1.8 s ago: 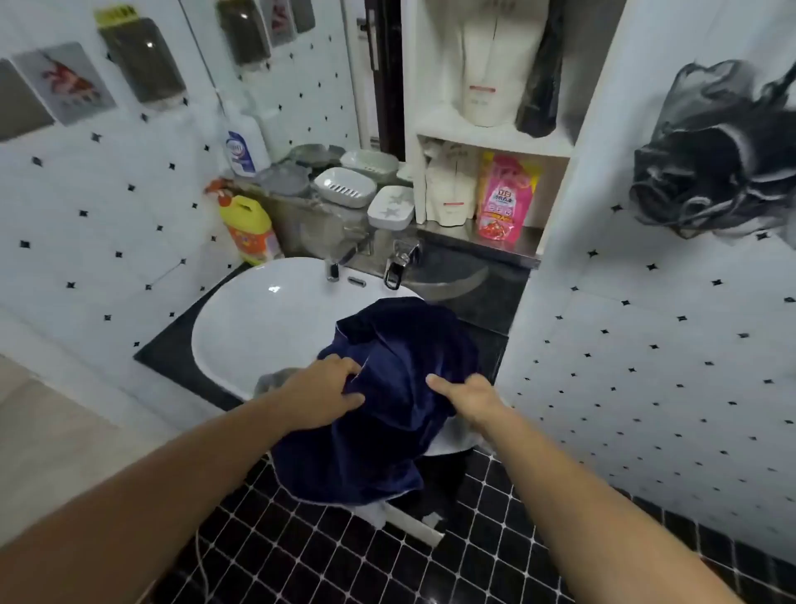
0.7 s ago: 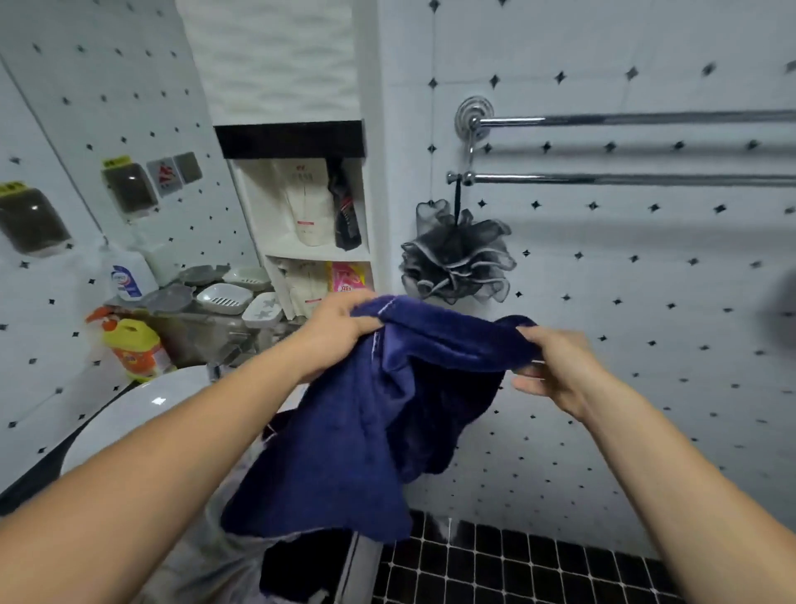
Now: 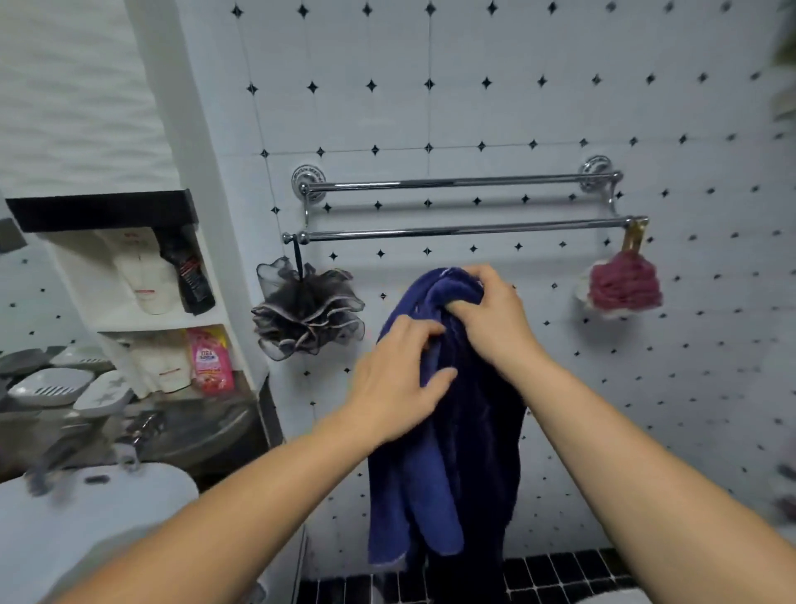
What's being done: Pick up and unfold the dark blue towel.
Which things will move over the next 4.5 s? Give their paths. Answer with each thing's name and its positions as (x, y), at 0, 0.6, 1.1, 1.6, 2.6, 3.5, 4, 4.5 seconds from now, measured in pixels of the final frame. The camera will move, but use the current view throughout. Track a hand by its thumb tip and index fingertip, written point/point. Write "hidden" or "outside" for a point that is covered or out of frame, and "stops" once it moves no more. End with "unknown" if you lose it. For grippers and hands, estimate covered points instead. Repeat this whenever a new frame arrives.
dark blue towel: (448, 430) (478, 416) (430, 416) (470, 409) (472, 399) (465, 397) (465, 461) (461, 469)
left hand: (451, 369)/(439, 329) (427, 325)/(416, 321) (451, 299)/(458, 286) (417, 401)/(418, 392) (384, 421)/(384, 423) (391, 416)/(389, 418) (386, 323)/(396, 332) (447, 353)/(470, 359)
right hand: (447, 300)/(450, 277) (489, 321)/(534, 318) (436, 328)/(435, 272) (510, 272)/(505, 268) (543, 205)/(545, 224) (506, 248)/(510, 260) (584, 331)/(588, 354) (445, 353)/(446, 314)

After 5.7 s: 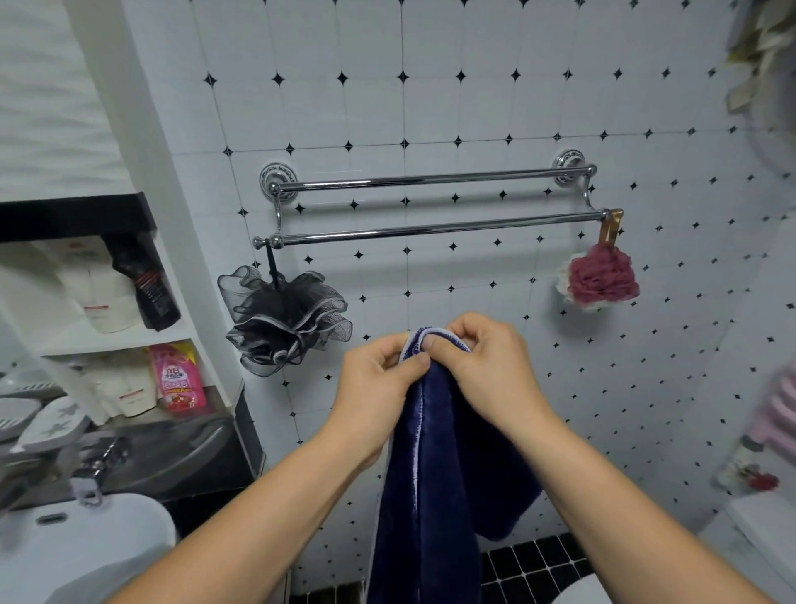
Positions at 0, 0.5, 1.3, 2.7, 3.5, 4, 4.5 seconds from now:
dark blue towel: (442, 473) (462, 486) (391, 450) (443, 411) (443, 452) (450, 521) (456, 481)
left hand: (425, 362)/(445, 340) (429, 367)/(426, 330) (327, 297)/(341, 290) (350, 307)/(357, 302) (321, 361)/(331, 359) (358, 456)/(367, 461) (319, 406)/(331, 409)
right hand: (428, 338)/(445, 354) (436, 343)/(453, 361) (527, 472)/(547, 478) (551, 353)/(568, 358) (522, 369)/(541, 373) (529, 423)/(542, 424) (538, 380)/(558, 380)

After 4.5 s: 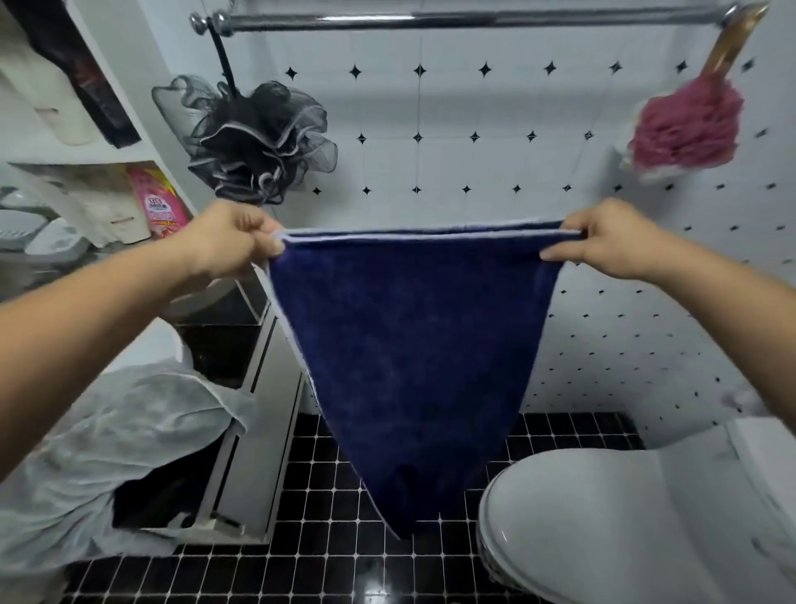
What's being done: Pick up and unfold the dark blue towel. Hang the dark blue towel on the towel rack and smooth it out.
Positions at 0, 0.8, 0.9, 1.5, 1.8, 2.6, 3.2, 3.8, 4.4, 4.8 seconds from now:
dark blue towel: (413, 349) (385, 354) (386, 365) (401, 323) (435, 285) (468, 90) outside (478, 16) (475, 69) (466, 114)
left hand: (274, 249)/(282, 253) (258, 237)/(267, 243) (270, 252)/(278, 256) (276, 211)/(279, 230) (315, 155)/(328, 166) outside outside outside (372, 15)/(376, 52) (374, 171)/(372, 190)
right hand: (542, 256)/(567, 258) (496, 280)/(484, 268) (496, 302)/(488, 285) (538, 225)/(532, 242) (585, 169)/(587, 181) outside outside outside (591, 30)/(591, 46) (547, 186)/(549, 208)

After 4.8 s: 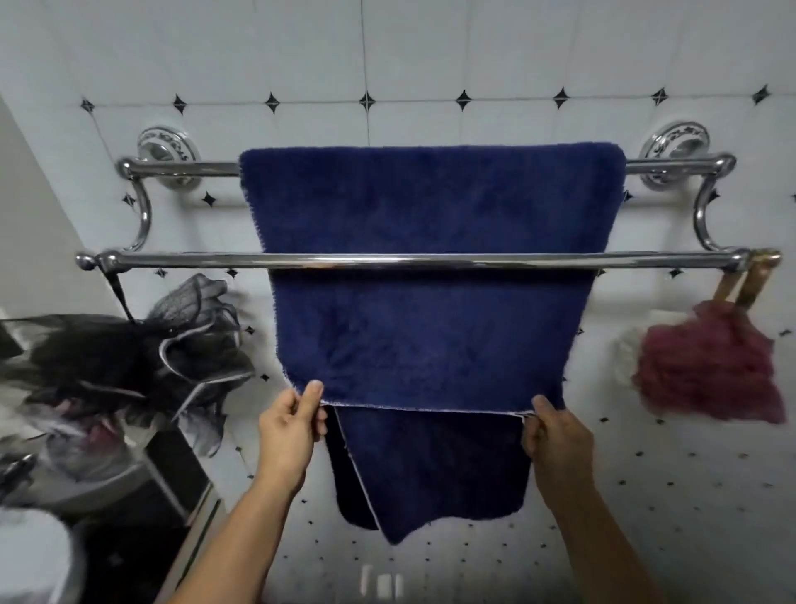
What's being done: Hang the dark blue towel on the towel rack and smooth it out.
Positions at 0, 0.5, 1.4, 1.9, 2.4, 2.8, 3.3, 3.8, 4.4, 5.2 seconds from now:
dark blue towel: (429, 318) (429, 327) (413, 348) (393, 342) (418, 332) (420, 325) (413, 314) (401, 318) (393, 326) (421, 341)
left hand: (317, 382)/(314, 406) (333, 514)/(328, 541) (275, 200)/(250, 195) (244, 111)/(221, 111) (223, 207)/(252, 180) (282, 201)/(276, 171) (260, 140)/(273, 154) (260, 149)/(243, 149) (245, 168)/(224, 146) (260, 190)/(254, 205)
right hand: (534, 400)/(539, 439) (528, 526)/(521, 554) (582, 184)/(609, 176) (627, 177)/(617, 148) (615, 148)/(602, 160) (382, 147)/(378, 136) (375, 125)/(373, 127) (513, 150)/(505, 160) (605, 162)/(590, 159) (633, 218)/(658, 185)

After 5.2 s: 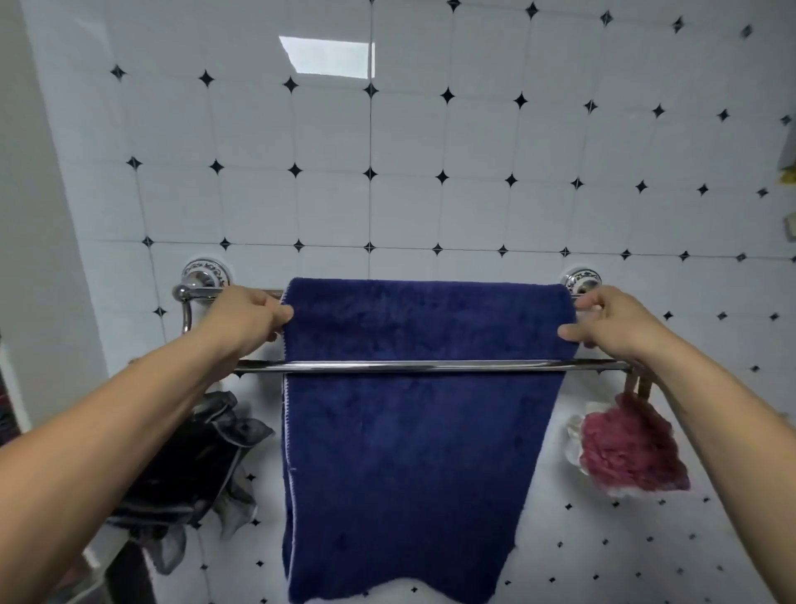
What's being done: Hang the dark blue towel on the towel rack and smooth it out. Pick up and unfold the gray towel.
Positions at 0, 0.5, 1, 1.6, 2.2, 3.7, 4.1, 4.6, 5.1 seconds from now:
dark blue towel: (417, 430) (418, 423) (407, 422) (427, 420) (443, 395) (422, 411) (419, 409) (421, 410) (445, 518)
left hand: (290, 310)/(286, 322) (303, 310)/(300, 287) (294, 264)/(284, 286) (301, 312)/(279, 277) (298, 271)/(294, 263) (323, 461)/(329, 454) (327, 445)/(319, 430) outside/(263, 548) outside
right hand: (559, 332)/(572, 310) (547, 298)/(546, 287) (547, 294)/(553, 289) (552, 311)/(566, 287) (541, 271)/(532, 285) (545, 432)/(550, 422) (512, 451)/(510, 432) (479, 519)/(502, 527) outside

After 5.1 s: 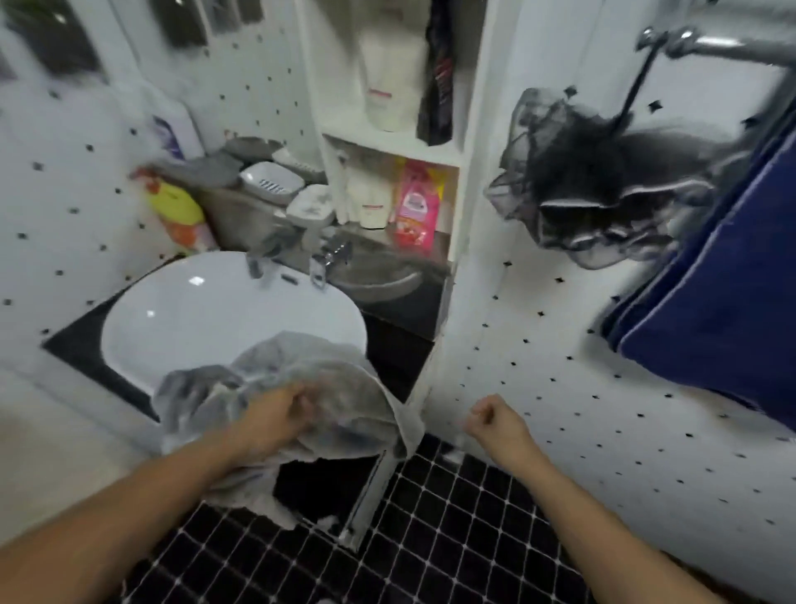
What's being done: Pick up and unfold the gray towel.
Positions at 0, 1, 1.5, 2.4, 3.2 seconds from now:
gray towel: (292, 405) (313, 385) (633, 486) outside outside
left hand: (312, 416)/(320, 397) (407, 349)/(397, 337) outside outside outside
right hand: (463, 419)/(473, 419) (419, 331)/(412, 326) outside outside outside

